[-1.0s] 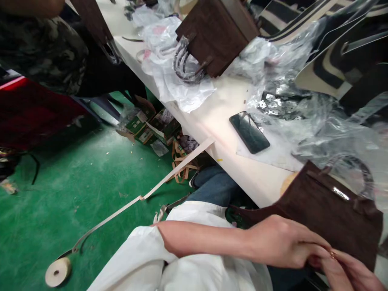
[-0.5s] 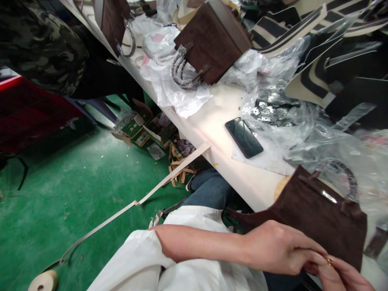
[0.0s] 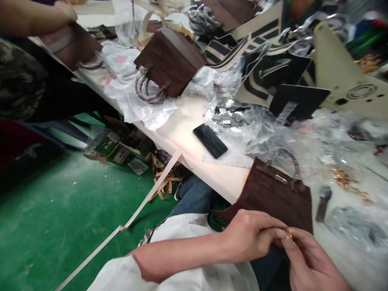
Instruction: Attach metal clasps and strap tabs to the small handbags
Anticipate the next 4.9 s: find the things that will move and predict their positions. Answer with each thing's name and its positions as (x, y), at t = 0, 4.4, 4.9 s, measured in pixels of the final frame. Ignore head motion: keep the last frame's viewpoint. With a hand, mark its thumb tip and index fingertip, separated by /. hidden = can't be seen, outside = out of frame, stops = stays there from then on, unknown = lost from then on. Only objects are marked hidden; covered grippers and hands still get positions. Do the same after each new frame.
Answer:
small brown handbag panel with handle: (276, 198) (302, 195) (289, 191)
left hand: (285, 232)/(290, 232) (299, 163)/(286, 164) (286, 163)/(279, 168)

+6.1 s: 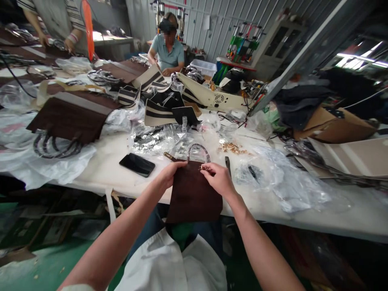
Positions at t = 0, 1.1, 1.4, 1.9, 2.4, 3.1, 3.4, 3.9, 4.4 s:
right hand: (203, 171)/(201, 168) (201, 172)/(198, 170) (202, 171)/(197, 170) (200, 172)/(195, 171) (200, 171)/(196, 173) (200, 174)/(197, 178) (200, 175)/(198, 179) (199, 178)/(196, 180) (206, 173)/(216, 154)

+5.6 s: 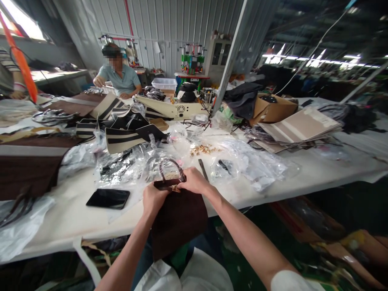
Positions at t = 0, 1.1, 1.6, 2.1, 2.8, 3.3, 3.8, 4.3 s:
small brown handbag panel with handle: (178, 214) (176, 211) (176, 210) (177, 210) (176, 212) (175, 207) stops
left hand: (172, 188)/(167, 183) (155, 179)/(159, 181) (156, 182)/(160, 182) (155, 182)/(160, 183) (156, 184)/(159, 184) (156, 184)/(159, 187) stops
right hand: (179, 186)/(183, 182) (179, 187)/(182, 186) (174, 186)/(170, 186) (175, 185)/(171, 188) (174, 186)/(170, 181) (199, 158)/(194, 153) (211, 150)/(206, 147) (212, 150)/(211, 148)

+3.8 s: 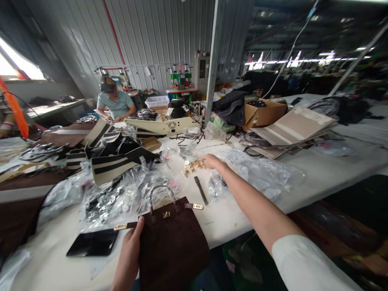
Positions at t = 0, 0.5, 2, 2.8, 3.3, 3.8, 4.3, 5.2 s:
small brown handbag panel with handle: (172, 244) (172, 242) (165, 249) (162, 264) (167, 265) (173, 265) (177, 264) (174, 263)
gold twist-lock clasp: (166, 215) (166, 215) (164, 218) hidden hidden (170, 229) (174, 229) (170, 230)
small gold metal fitting: hidden (207, 160) (150, 241) (151, 226) hidden hidden hidden hidden
small gold metal fitting: hidden hidden hidden hidden hidden hidden (203, 175) (190, 223)
left hand: (145, 218)/(150, 223) (145, 218)/(149, 221) (142, 220)/(148, 221) (138, 227)/(145, 245) (142, 230)/(149, 244) (154, 236)/(156, 227) stops
right hand: (206, 166)/(201, 163) (207, 165)/(206, 163) (154, 241)/(152, 240) (151, 229)/(152, 229) (150, 233)/(149, 240) unknown

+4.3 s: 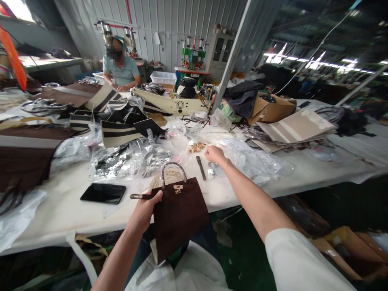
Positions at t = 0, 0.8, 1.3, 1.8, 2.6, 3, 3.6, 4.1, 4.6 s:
small gold metal fitting: (206, 154) (193, 187) (188, 191) (188, 194) (186, 179) (188, 187) (193, 185) stops
right hand: (208, 155)/(206, 155) (194, 187)/(194, 188) (191, 193)/(191, 193) (193, 196)/(189, 195) (187, 181)/(187, 182) (187, 188)/(190, 188) (194, 184)/(192, 183) (194, 186)/(193, 187) (193, 187)/(191, 187)

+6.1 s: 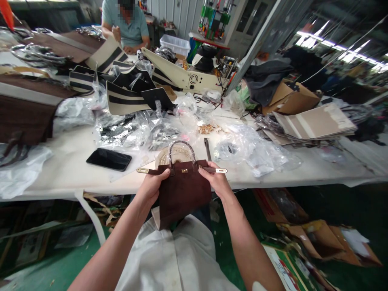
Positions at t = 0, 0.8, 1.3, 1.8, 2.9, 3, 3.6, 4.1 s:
small brown handbag panel with handle: (184, 192) (179, 192) (180, 189) (181, 186) (173, 181) (174, 180) (172, 188) (172, 186)
gold twist-lock clasp: (185, 171) (181, 172) (180, 168) (180, 164) (177, 160) (177, 161) hidden hidden

